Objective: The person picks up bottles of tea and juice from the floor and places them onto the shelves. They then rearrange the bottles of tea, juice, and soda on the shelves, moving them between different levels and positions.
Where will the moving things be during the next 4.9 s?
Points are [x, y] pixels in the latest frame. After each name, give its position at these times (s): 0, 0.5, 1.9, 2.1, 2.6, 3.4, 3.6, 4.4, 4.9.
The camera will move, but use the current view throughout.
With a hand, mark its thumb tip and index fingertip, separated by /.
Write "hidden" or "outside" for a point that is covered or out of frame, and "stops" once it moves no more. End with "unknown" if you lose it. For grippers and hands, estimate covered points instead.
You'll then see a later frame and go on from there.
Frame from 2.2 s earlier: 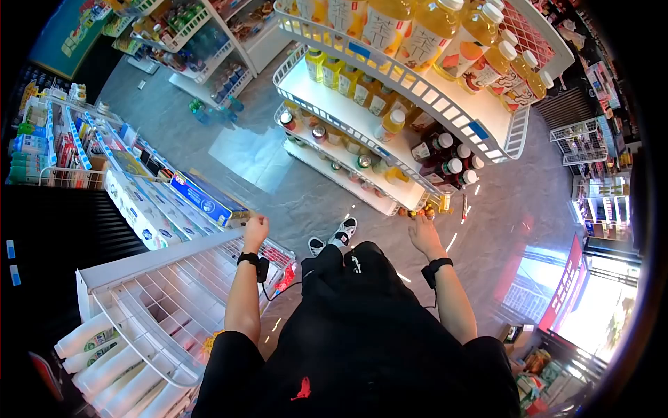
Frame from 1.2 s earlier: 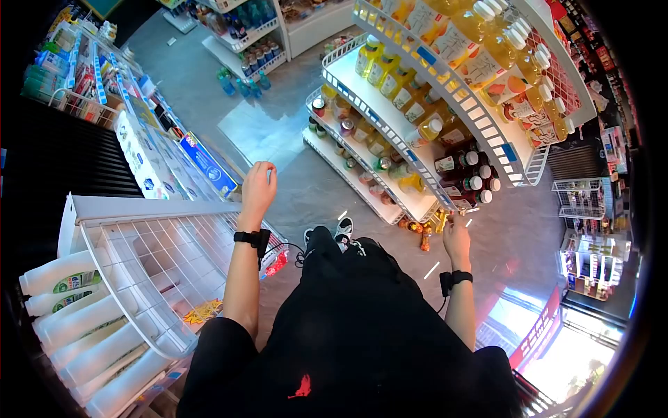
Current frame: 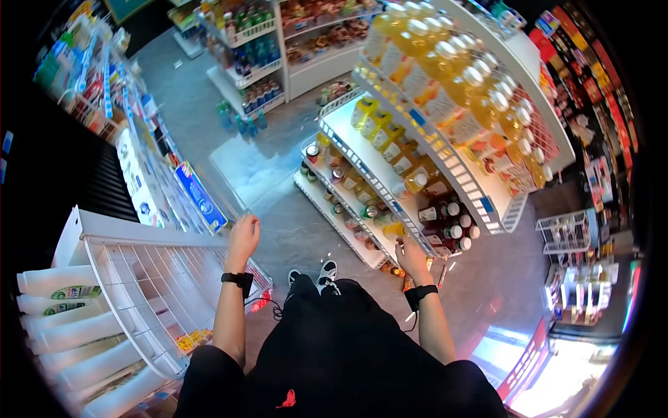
large yellow tea bottle with white fruit label: hidden [340, 169] [365, 156] [439, 185] [540, 197] [499, 155] [498, 153] [489, 153] [488, 148]
left hand: [256, 219]/[254, 219] [219, 209]/[217, 208] [247, 150]/[246, 147] [292, 135]/[294, 129] [313, 149]/[314, 147] [293, 128]/[293, 125] [305, 120]/[306, 117] [294, 122]/[295, 119] [297, 134]/[297, 131]
right hand: [397, 243]/[399, 236] [343, 181]/[346, 168] [385, 158]/[391, 139] [468, 191]/[476, 166] [571, 195]/[573, 171] [507, 155]/[522, 142] [508, 152]/[521, 134] [479, 161]/[502, 158] [478, 159]/[496, 151]

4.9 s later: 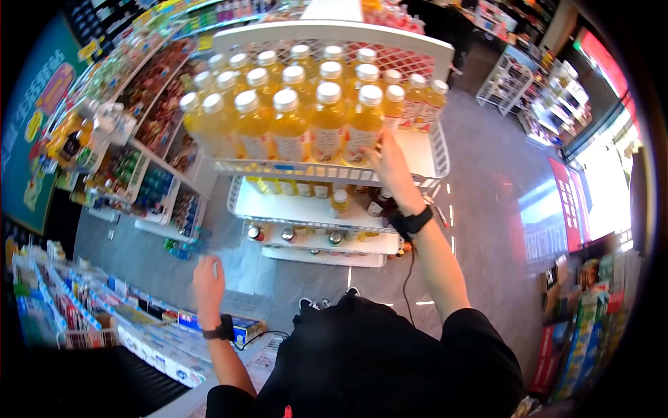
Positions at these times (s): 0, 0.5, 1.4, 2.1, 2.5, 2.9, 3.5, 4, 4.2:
left hand: [217, 262]/[215, 259] [218, 273]/[216, 272] [214, 274]/[213, 272] [205, 287]/[205, 286] [205, 293]/[203, 291] [192, 302]/[192, 301] [205, 310]/[203, 308] [212, 322]/[211, 322] [215, 326]/[215, 326]
right hand: [361, 148]/[372, 123] [345, 146]/[390, 110] [346, 165]/[350, 152] [292, 165]/[293, 157] [247, 164]/[245, 152] [261, 163]/[258, 156] [324, 233]/[324, 229] [269, 241]/[261, 230] [251, 235]/[243, 219]

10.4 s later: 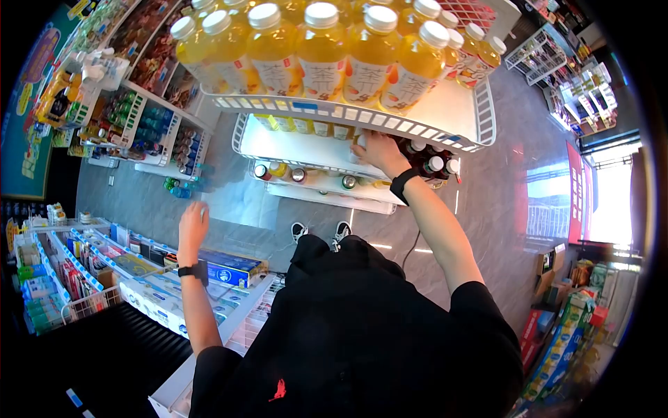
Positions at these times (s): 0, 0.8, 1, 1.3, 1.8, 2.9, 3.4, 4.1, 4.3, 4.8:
small yellow tea bottle with red and white label: [361, 146] [450, 169] [505, 126] [472, 81] [478, 78] [464, 72] stops
left hand: [205, 206]/[205, 203] [227, 212]/[227, 212] [241, 203]/[240, 202] [254, 202]/[254, 201] [269, 218]/[268, 218] [264, 248]/[263, 247] [267, 257]/[266, 255] [269, 257]/[268, 255] [274, 259]/[273, 257] [275, 275]/[274, 274]
right hand: [355, 144]/[365, 122] [464, 132]/[480, 135] [519, 80]/[532, 101] [477, 45]/[496, 62] [469, 85]/[494, 62] [410, 159]/[416, 143] [414, 141]/[412, 130] [432, 172]/[425, 151] [429, 168]/[425, 150] [395, 212]/[397, 196]

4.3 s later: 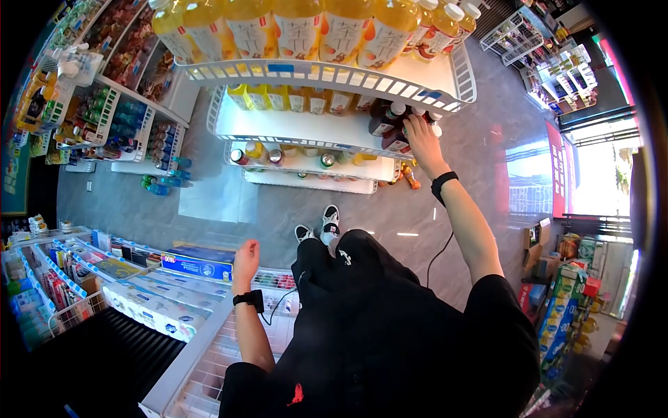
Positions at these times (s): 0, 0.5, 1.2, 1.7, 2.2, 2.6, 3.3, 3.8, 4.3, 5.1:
yellow tea bottle with green neck band: [363, 158] [366, 162] [368, 166] [362, 155] [330, 130] [346, 134] [407, 131] [410, 158] [373, 163] [389, 184]
left hand: [256, 242]/[255, 241] [259, 259]/[258, 258] [272, 237]/[270, 235] [261, 189]/[258, 184] [240, 195]/[238, 190] [248, 213]/[247, 210] [231, 207]/[231, 205] [237, 239]/[235, 237] [238, 251]/[237, 249] [253, 254]/[251, 251]
right hand: [410, 135]/[405, 116] [378, 185]/[378, 169] [372, 175]/[372, 168] [374, 156]/[378, 140] [342, 133]/[351, 117] [361, 120]/[371, 108] [433, 119]/[440, 96] [433, 141]/[435, 123] [389, 145]/[391, 129] [404, 180]/[407, 166]

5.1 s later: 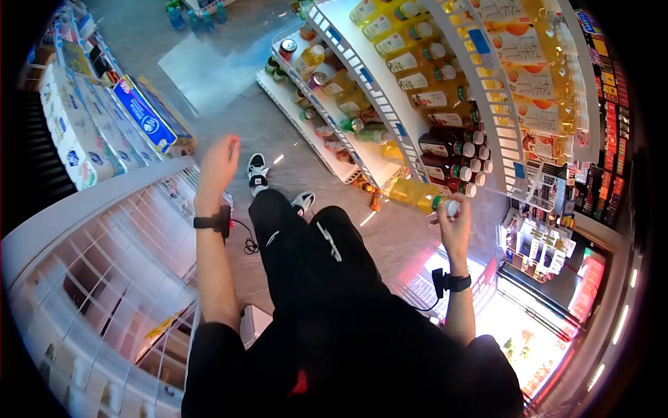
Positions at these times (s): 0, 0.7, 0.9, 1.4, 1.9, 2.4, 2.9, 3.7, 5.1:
yellow tea bottle with green neck band: [417, 195] [380, 162] [384, 151] [393, 148] stops
yellow tea bottle with green neck band: [353, 103] [353, 103] [353, 103] [353, 103] [355, 103] [359, 126] [394, 176] [396, 166] [395, 162]
yellow tea bottle with green neck band: [338, 84] [338, 84] [338, 84] [338, 84] [338, 84] [338, 84] [338, 84] [339, 82] [383, 153]
left hand: [237, 142]/[236, 137] [260, 166]/[259, 162] [253, 160]/[252, 157] [262, 139]/[262, 134] [291, 104]/[292, 97] [307, 85]/[308, 80] [301, 89]/[302, 85] [350, 78]/[357, 62] [392, 164]/[402, 154]
right hand: [438, 204]/[448, 196] [393, 167]/[401, 160] [398, 155]/[407, 151] [367, 138]/[379, 131] [363, 98]/[371, 94] [361, 145]/[377, 140] [398, 183]/[410, 180] [404, 214]/[414, 215] [393, 178]/[408, 175]

